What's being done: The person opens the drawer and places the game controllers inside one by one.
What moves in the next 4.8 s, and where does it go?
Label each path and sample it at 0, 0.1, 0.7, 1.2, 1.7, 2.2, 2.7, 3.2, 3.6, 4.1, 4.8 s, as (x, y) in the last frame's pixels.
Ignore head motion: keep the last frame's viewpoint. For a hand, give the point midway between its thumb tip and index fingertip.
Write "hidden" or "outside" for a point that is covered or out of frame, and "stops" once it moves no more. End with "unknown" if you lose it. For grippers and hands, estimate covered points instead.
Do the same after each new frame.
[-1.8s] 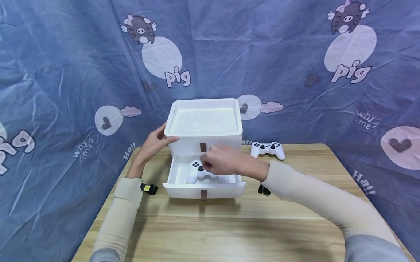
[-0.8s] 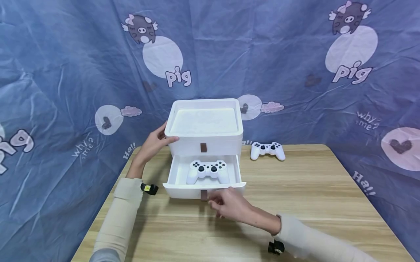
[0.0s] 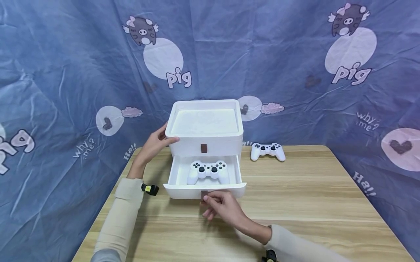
white plastic drawer with brown tab: (205, 190) (205, 190) (205, 185) (205, 172) (205, 160) stops
white game controller: (208, 170) (208, 170) (208, 167) (208, 160) hidden hidden hidden hidden hidden hidden hidden
right hand: (206, 203) (205, 202) (206, 197) (207, 181) (208, 167) (208, 166) (215, 177) (212, 179) (209, 176) (208, 176) (208, 188)

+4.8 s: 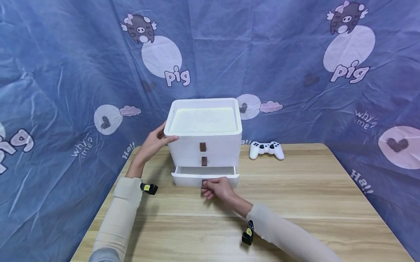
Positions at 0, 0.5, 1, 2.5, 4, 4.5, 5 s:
white plastic drawer with brown tab: (205, 179) (204, 188) (205, 195) stops
right hand: (206, 186) (206, 197) (207, 205) (229, 193) (268, 142) (271, 145) (271, 152)

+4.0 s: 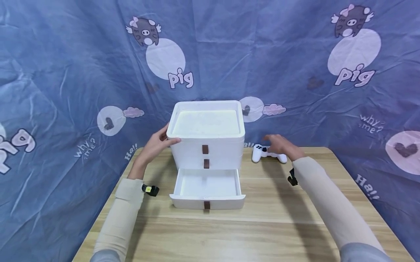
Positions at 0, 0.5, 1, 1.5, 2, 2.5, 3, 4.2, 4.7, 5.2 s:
white game controller: (269, 152) (270, 152) (270, 155) (271, 156) (271, 157) (273, 154) (274, 154) (269, 159) (258, 161) (244, 163)
right hand: (271, 145) (274, 148) (274, 155) (274, 157) (275, 158) (275, 156) (276, 155) (268, 161) (257, 166) (245, 169)

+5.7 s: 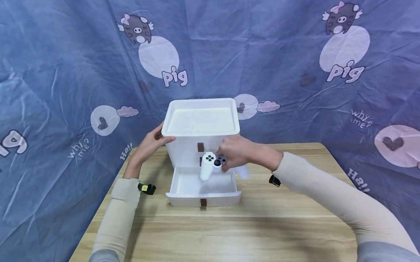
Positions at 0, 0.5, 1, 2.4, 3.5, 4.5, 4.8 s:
white game controller: (224, 162) (213, 168) (208, 177) stops
right hand: (225, 167) (215, 171) (212, 181) (208, 182) (213, 187) (213, 211) (209, 213)

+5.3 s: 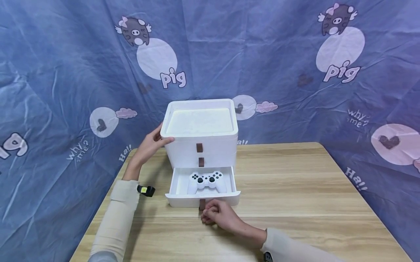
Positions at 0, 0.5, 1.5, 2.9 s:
white plastic drawer with brown tab: (203, 198) (203, 198) (203, 197) (203, 180)
white game controller: (206, 180) (206, 180) (206, 180) (206, 172)
right hand: (208, 214) (207, 213) (202, 207) (203, 187)

